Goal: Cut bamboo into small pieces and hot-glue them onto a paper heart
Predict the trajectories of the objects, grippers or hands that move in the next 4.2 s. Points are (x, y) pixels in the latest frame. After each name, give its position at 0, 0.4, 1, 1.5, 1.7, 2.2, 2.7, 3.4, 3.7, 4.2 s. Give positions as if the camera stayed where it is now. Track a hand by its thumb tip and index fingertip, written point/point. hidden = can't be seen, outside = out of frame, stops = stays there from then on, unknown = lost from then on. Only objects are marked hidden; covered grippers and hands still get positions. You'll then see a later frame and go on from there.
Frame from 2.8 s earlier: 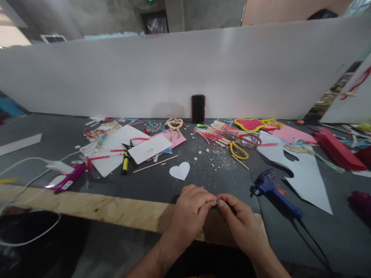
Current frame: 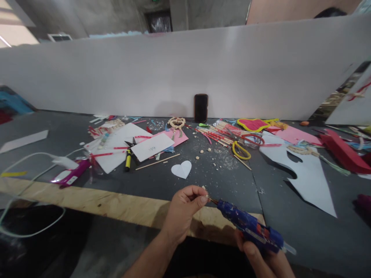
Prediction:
blue hot glue gun: hidden (258, 226) (254, 189) stops
small cluster of glued bamboo bits: (203, 188) (203, 188) (203, 188) (204, 190) (209, 199) (214, 205) (213, 208) stops
tiny bamboo piece: (208, 197) (204, 193) (190, 189) (193, 195) (201, 199) (209, 206) hidden hidden hidden hidden
left hand: (209, 196)/(206, 194) (206, 193)/(202, 192) (191, 188)/(190, 188) (193, 195)/(193, 196) (201, 199)/(201, 200) (206, 205)/(207, 207) (208, 207)/(210, 209) (207, 207)/(209, 210) (206, 206)/(208, 208) (208, 207)/(209, 212)

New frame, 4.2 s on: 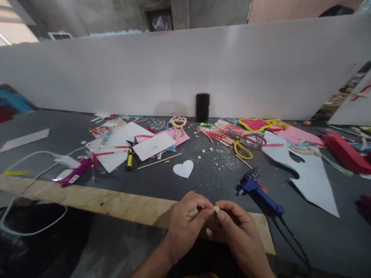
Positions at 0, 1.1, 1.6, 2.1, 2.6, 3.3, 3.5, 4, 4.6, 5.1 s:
blue hot glue gun: (256, 188) (256, 188) (256, 188) (256, 188) (255, 189) (267, 203) (257, 206) (254, 215) stops
small cluster of glued bamboo bits: (216, 209) (205, 192) (210, 192) stops
tiny bamboo piece: hidden hidden hidden hidden hidden (211, 180) (212, 184) (211, 187) stops
left hand: (211, 206)/(212, 211) (187, 185)/(193, 185) (206, 170)/(211, 165) (215, 159)/(218, 160) (214, 162)/(216, 164) (211, 180)/(210, 177) (211, 183)/(208, 182) (211, 185)/(209, 184) stops
right hand: (218, 210)/(215, 207) (209, 193)/(204, 193) (224, 199)/(219, 189) (269, 204)/(264, 192) (257, 193)/(258, 182) (262, 212)/(251, 208) (253, 217)/(243, 212) (255, 228)/(239, 227) (251, 230)/(238, 231) (251, 230)/(241, 236)

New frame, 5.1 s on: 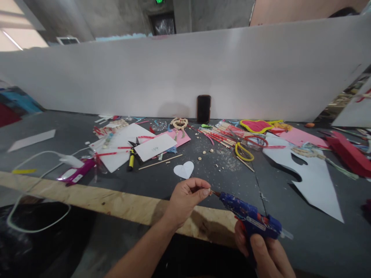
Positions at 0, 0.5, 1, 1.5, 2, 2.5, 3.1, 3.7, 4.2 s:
blue hot glue gun: (253, 218) (258, 200) (261, 188) stops
small cluster of glued bamboo bits: (210, 194) (210, 194) (210, 194) (210, 192) (208, 200) (213, 208) (218, 216) (217, 220) (218, 221)
tiny bamboo piece: (209, 190) (210, 190) (197, 188) (196, 194) (204, 199) hidden hidden hidden hidden
left hand: (211, 190)/(209, 187) (210, 189)/(208, 186) (196, 188)/(195, 186) (195, 193)/(196, 193) (200, 200)/(202, 196) (207, 206)/(209, 206) (216, 211)/(218, 217) (217, 217)/(218, 224) (217, 218)/(218, 223)

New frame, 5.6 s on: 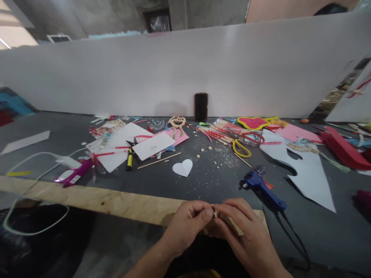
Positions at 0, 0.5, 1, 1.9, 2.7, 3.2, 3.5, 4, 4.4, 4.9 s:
small cluster of glued bamboo bits: (215, 214) (217, 213) (216, 217) (217, 212) (212, 215) (214, 214) (214, 215) (213, 210) (200, 179) (191, 155)
left hand: (215, 209)/(220, 218) (216, 210)/(220, 217) (216, 214)/(216, 221) (215, 208)/(221, 220) (214, 212)/(213, 219) (210, 207)/(213, 221) (214, 211)/(215, 217) (214, 212)/(213, 213) (218, 219)/(214, 218) (192, 156)/(192, 158)
right hand: (221, 217)/(214, 209) (221, 216)/(214, 209) (220, 217)/(212, 212) (221, 218)/(216, 209) (215, 217)/(210, 213) (217, 218)/(212, 213) (217, 217)/(212, 211) (219, 217)/(211, 207) (220, 216)/(218, 226) (247, 218)/(245, 227)

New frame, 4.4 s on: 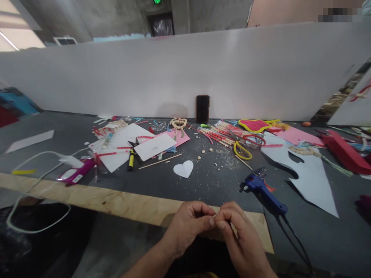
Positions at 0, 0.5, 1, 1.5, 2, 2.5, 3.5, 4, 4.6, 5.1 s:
white paper heart: (184, 169) (184, 169) (184, 169) (184, 169) (184, 169) (181, 169) (190, 183) (183, 182) (181, 186) (181, 187)
small cluster of glued bamboo bits: (201, 180) (192, 157) (199, 153) (191, 178) (172, 155) (170, 148) (192, 169) (186, 172) (179, 176) (180, 177)
left hand: (219, 220)/(215, 220) (193, 157)/(193, 159) (201, 153)/(199, 156) (193, 179)/(191, 178) (172, 155)/(174, 156) (170, 147)/(172, 149) (190, 170)/(194, 171) (179, 182)/(184, 182) (178, 175)/(181, 176) (181, 176)/(185, 178)
right hand: (221, 218)/(219, 228) (248, 220)/(246, 230) (238, 219)/(232, 214) (256, 216)/(252, 208) (219, 190)/(211, 183) (185, 178)/(179, 167) (208, 202)/(194, 187) (209, 196)/(202, 187) (188, 188)/(183, 185) (187, 190)/(181, 187)

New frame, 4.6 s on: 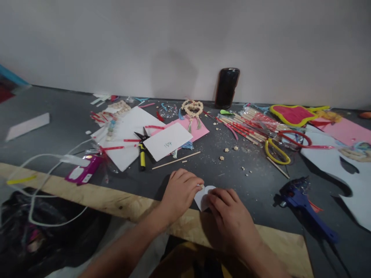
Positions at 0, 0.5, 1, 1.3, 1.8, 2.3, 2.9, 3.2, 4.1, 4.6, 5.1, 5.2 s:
left hand: (202, 186)/(204, 186) (205, 186)/(207, 186) (204, 186)/(207, 183) (202, 186)/(207, 180) (198, 203)/(204, 198) (199, 204)/(201, 198) (198, 203)/(201, 197) (198, 204)/(201, 197) (198, 203)/(201, 198) (197, 204)/(201, 198) (194, 196)/(201, 192) (196, 194)/(202, 190)
right hand: (214, 202)/(207, 197) (213, 204)/(205, 198) (214, 203)/(206, 193) (217, 200)/(204, 188) (215, 192)/(209, 183) (210, 184)/(205, 181) (208, 184)/(205, 181) (209, 184)/(204, 180) (209, 184)/(205, 182) (210, 184)/(204, 182) (214, 185)/(205, 183) (214, 185)/(205, 182)

